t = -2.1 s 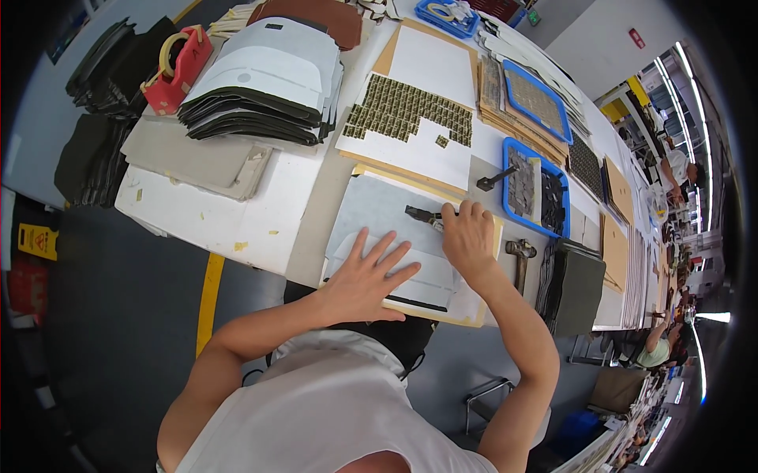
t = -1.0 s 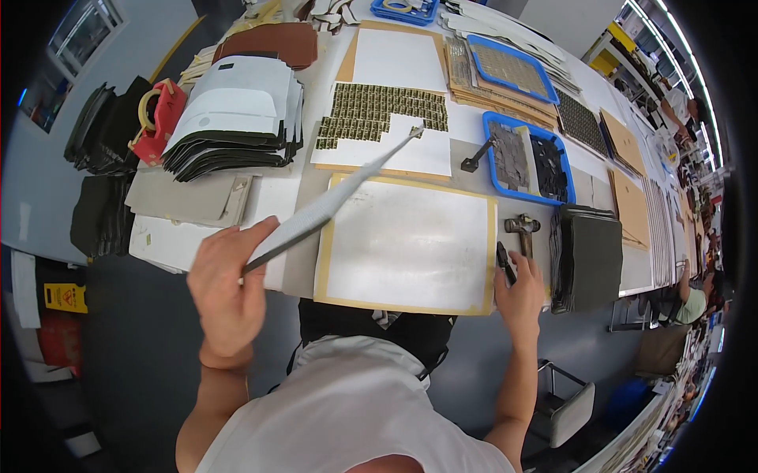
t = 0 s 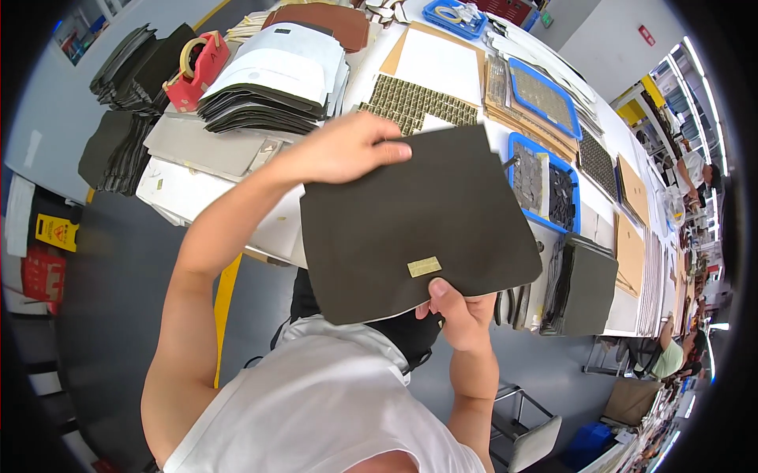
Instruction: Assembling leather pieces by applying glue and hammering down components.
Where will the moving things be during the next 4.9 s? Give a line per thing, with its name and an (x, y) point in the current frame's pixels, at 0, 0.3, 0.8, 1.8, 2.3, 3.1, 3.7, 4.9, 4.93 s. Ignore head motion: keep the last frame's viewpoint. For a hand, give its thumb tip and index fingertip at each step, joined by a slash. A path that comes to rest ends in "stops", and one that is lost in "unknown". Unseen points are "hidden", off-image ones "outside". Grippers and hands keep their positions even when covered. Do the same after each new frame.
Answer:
dark leather panel with pale backing: (415, 225) (414, 261) (404, 255) (261, 33) (276, 69) stops
dark leather panel with pale backing: (590, 290) (590, 290) (590, 290) (590, 290) (590, 290) (587, 289) (440, 255) (405, 240) (405, 240)
left hand: (407, 157)/(386, 162) (421, 224)/(401, 227) (404, 196)/(387, 201) outside (438, 224)/(452, 207) (367, 213)/(378, 176) (416, 187)/(421, 172) (410, 200)/(409, 186) (410, 200)/(409, 187)
right hand: (431, 283)/(424, 292) (445, 281)/(434, 277) (434, 297)/(425, 282) (413, 263)/(407, 254) (421, 285)/(418, 274) (560, 339)/(567, 327) (391, 281)/(387, 272) (445, 164)/(449, 159) (445, 166)/(448, 160)

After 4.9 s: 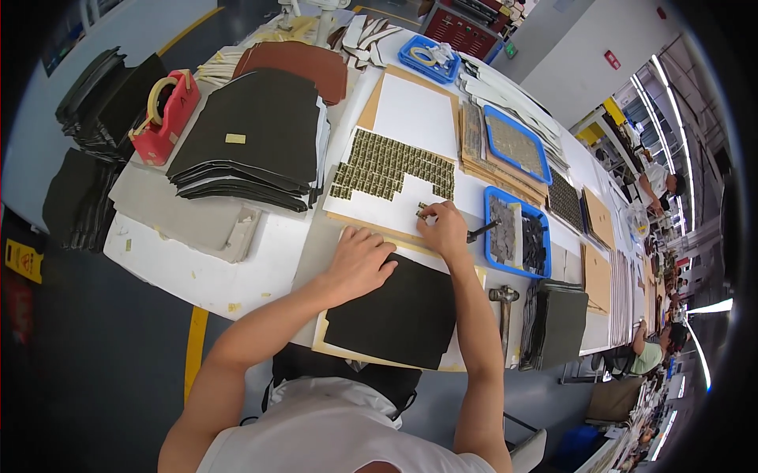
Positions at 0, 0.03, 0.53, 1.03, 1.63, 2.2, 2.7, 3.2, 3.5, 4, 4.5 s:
small gold logo plate: (422, 214) (422, 215) (421, 213) (402, 274) (394, 278) (393, 279) (393, 279) (393, 278) (393, 278) (393, 275) (384, 276)
left hand: (393, 264)/(391, 250) (393, 264)/(391, 250) (379, 256)/(383, 248) (388, 264)/(394, 250) (380, 279)/(391, 261) (382, 279)/(393, 262) (384, 278)/(395, 262) (385, 277)/(396, 261) (382, 278)/(394, 263) (379, 274)/(392, 259) (382, 284)/(390, 261)
right hand: (423, 221)/(426, 215) (422, 222)/(425, 216) (422, 221)/(424, 217) (402, 279)/(404, 269) (395, 282)/(399, 277) (395, 283)/(400, 279) (396, 283)/(401, 279) (397, 283)/(401, 278) (396, 280)/(401, 276) (446, 264)/(458, 250) (432, 273)/(437, 264)

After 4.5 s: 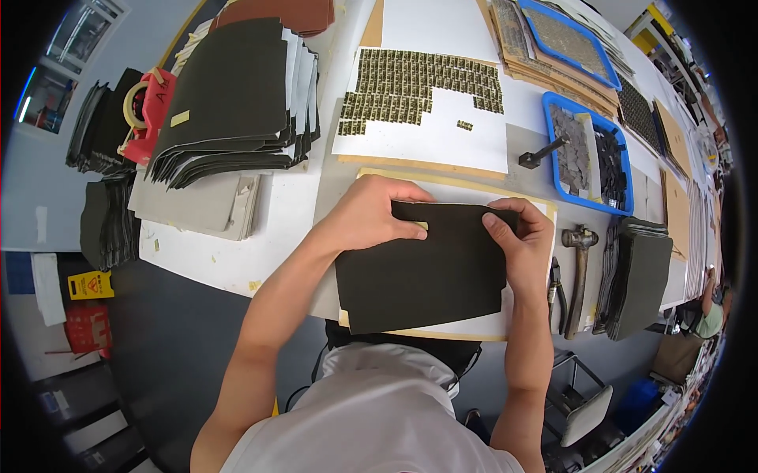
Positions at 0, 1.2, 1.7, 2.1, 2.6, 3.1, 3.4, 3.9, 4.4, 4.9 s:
small gold logo plate: (420, 226) (427, 234) (431, 240) (432, 240) (432, 240) (428, 239) (427, 236) (425, 233) stops
left hand: (419, 237)/(429, 204) (421, 245)/(433, 209) (425, 253)/(435, 209) (425, 251)/(437, 209) (423, 248)/(436, 209) (424, 247)/(432, 212) (423, 243)/(431, 210) (421, 244)/(428, 214) (425, 241)/(432, 208) (424, 236)/(432, 205)
right hand: (483, 218)/(489, 205) (474, 223)/(484, 213) (438, 244)/(445, 241) (440, 244)/(446, 243) (442, 247)/(448, 238) (489, 214)/(501, 191) (486, 221)/(497, 192) (486, 224)/(497, 200) stops

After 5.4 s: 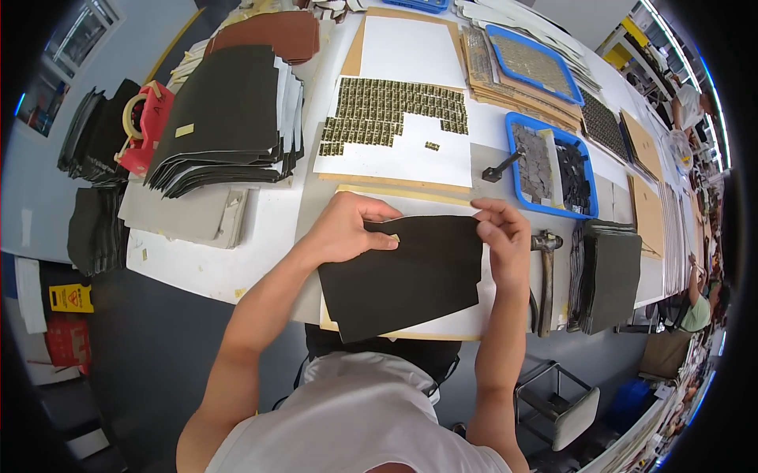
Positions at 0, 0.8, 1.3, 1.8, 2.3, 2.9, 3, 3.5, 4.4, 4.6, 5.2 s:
dark leather panel with pale backing: (404, 276) (529, 333) (414, 262) (403, 259) stops
small grey backing plate: hidden hidden hidden hidden hidden hidden (556, 174) (441, 208) (403, 218) (403, 219) (409, 221)
left hand: (394, 244)/(398, 219) (528, 309)/(562, 303) (363, 194)/(372, 178) (388, 222)/(394, 203) (403, 242)/(405, 214) (405, 238)/(408, 210) (406, 239)/(408, 211) (407, 242)/(405, 210) (391, 228)/(398, 211) (394, 226)/(398, 214) (399, 226)/(398, 218)
right hand: (482, 223)/(477, 202) (506, 221)/(473, 190) (478, 270)/(485, 247) (458, 278)/(478, 247) (544, 184)/(544, 172) (552, 176)/(553, 171) (558, 176)/(559, 171) (451, 206)/(451, 197) (415, 219)/(417, 218) stops

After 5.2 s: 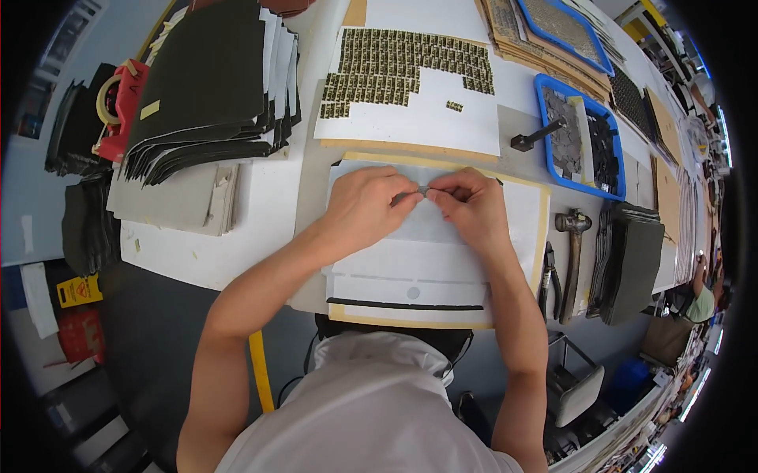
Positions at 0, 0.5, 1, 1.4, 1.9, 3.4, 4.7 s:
small black rectangular piece: hidden hidden hidden hidden hidden (595, 149) (441, 195)
right hand: (432, 194)/(433, 186) (434, 197)/(430, 188) (435, 191)/(430, 183) (469, 177)/(464, 165) (579, 142)/(582, 134) (600, 146)/(593, 134) (432, 202)/(431, 187)

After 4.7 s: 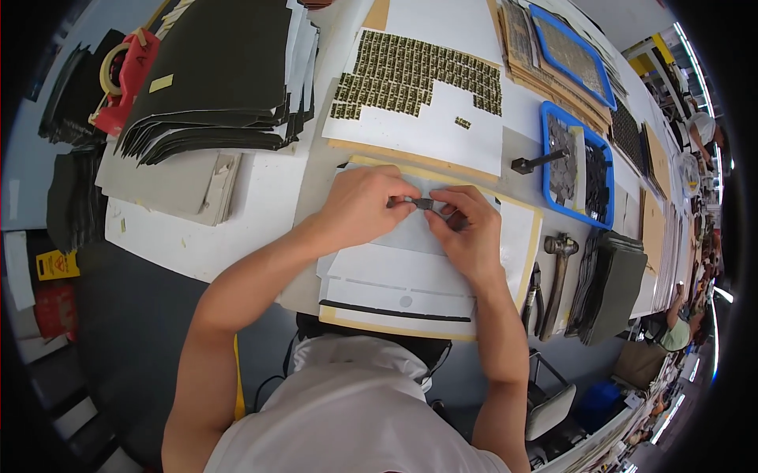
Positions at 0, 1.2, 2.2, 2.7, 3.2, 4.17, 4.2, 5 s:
small black rectangular piece: (442, 208) (423, 202) (424, 199) hidden hidden hidden hidden hidden
dark metal punch tool: (538, 161) (538, 161) (537, 160) (446, 193) (445, 189) (444, 190) (443, 188) (437, 190)
ball-peen hammer: (559, 267) (559, 267) (559, 267) (559, 267) (559, 267) (559, 266) (559, 264) (553, 159)
left hand: (408, 207)/(414, 199) (409, 208)/(416, 197) (417, 208)/(415, 195) (416, 210)/(417, 194) (414, 209)/(418, 199) (424, 202)/(423, 192) (424, 203)/(423, 193) (426, 208)/(430, 194)
right hand: (432, 215)/(433, 200) (432, 213)/(435, 198) (518, 162)/(525, 154) (433, 200)/(436, 189) (441, 212)/(438, 185) (553, 299)/(565, 280) (551, 300)/(563, 284) (591, 260)/(599, 260)

